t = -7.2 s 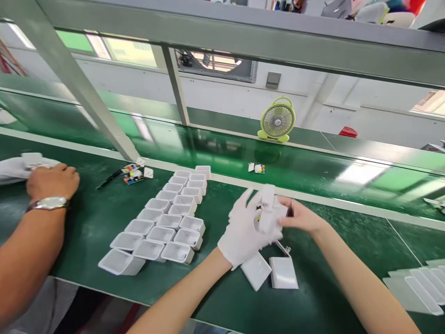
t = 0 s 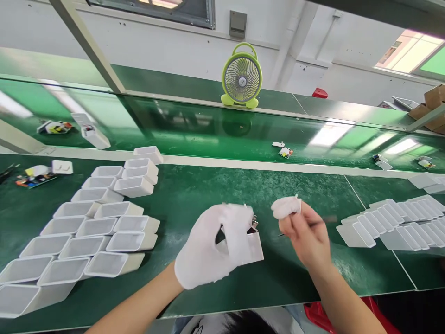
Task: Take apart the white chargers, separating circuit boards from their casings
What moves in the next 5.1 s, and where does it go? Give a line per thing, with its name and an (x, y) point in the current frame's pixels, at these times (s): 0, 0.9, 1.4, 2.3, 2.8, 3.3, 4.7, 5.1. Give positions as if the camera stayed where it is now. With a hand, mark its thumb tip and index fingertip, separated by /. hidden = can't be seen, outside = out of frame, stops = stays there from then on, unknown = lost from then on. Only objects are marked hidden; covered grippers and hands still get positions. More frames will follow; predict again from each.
white charger casing: hidden (216, 222) (210, 226) (242, 253) (240, 243) (239, 246) (252, 147) (265, 153)
circuit board with plug cap: (382, 163) (382, 163) (382, 163) (382, 163) (382, 163) (382, 163) (382, 163) (354, 179)
right hand: (293, 213)/(277, 217) (254, 236)/(245, 246) (248, 244)/(242, 267) (246, 252)/(257, 251) (325, 234)/(302, 236) (290, 246)/(295, 250) (251, 147)/(255, 145) (300, 157)/(305, 153)

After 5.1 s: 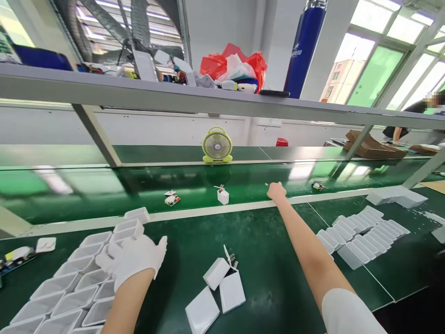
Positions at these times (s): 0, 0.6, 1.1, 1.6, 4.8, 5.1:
white charger casing: hidden (195, 229) (203, 230) (225, 274) (218, 271) (218, 272)
circuit board with plug cap: (267, 204) (259, 219) (232, 228) (233, 260) (233, 266) (233, 265)
left hand: (162, 235)/(146, 246) (210, 237)/(206, 238) (210, 236)/(200, 222) (238, 290)/(232, 251) (241, 295)/(234, 254) unknown
right hand: (265, 192)/(269, 189) (258, 199)/(261, 197) (241, 229)/(244, 221) (265, 286)/(259, 245) (249, 288)/(253, 267) (246, 283)/(252, 270)

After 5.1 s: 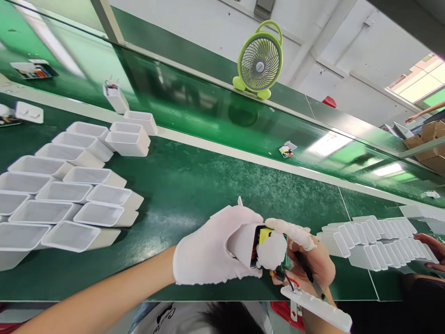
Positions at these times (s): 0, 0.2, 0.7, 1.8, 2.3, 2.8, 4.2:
white charger casing: (244, 245) (243, 246) (243, 246) (244, 243) (230, 196) (235, 194) (226, 199)
circuit board with plug cap: (287, 149) (287, 149) (287, 149) (287, 149) (245, 136) (245, 170) (249, 172)
right hand: (269, 262)/(280, 251) (273, 269)/(280, 251) (273, 269)/(274, 246) (261, 256)/(269, 202) (241, 137)/(247, 136) (244, 174)/(252, 174) (251, 221)/(242, 226)

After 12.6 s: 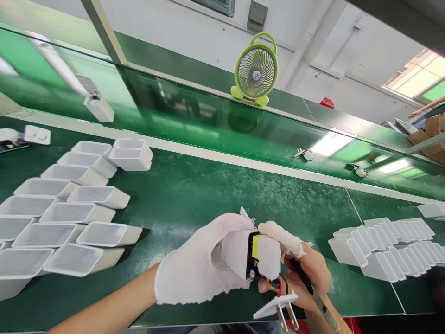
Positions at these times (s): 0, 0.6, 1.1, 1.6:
white charger casing: (236, 253) (236, 256) (249, 266) (225, 229)
circuit board with plug cap: hidden (266, 259) (254, 263) hidden
left hand: (262, 266)/(268, 251) (253, 222)/(271, 241) (252, 300)/(258, 243) (249, 244)/(237, 229)

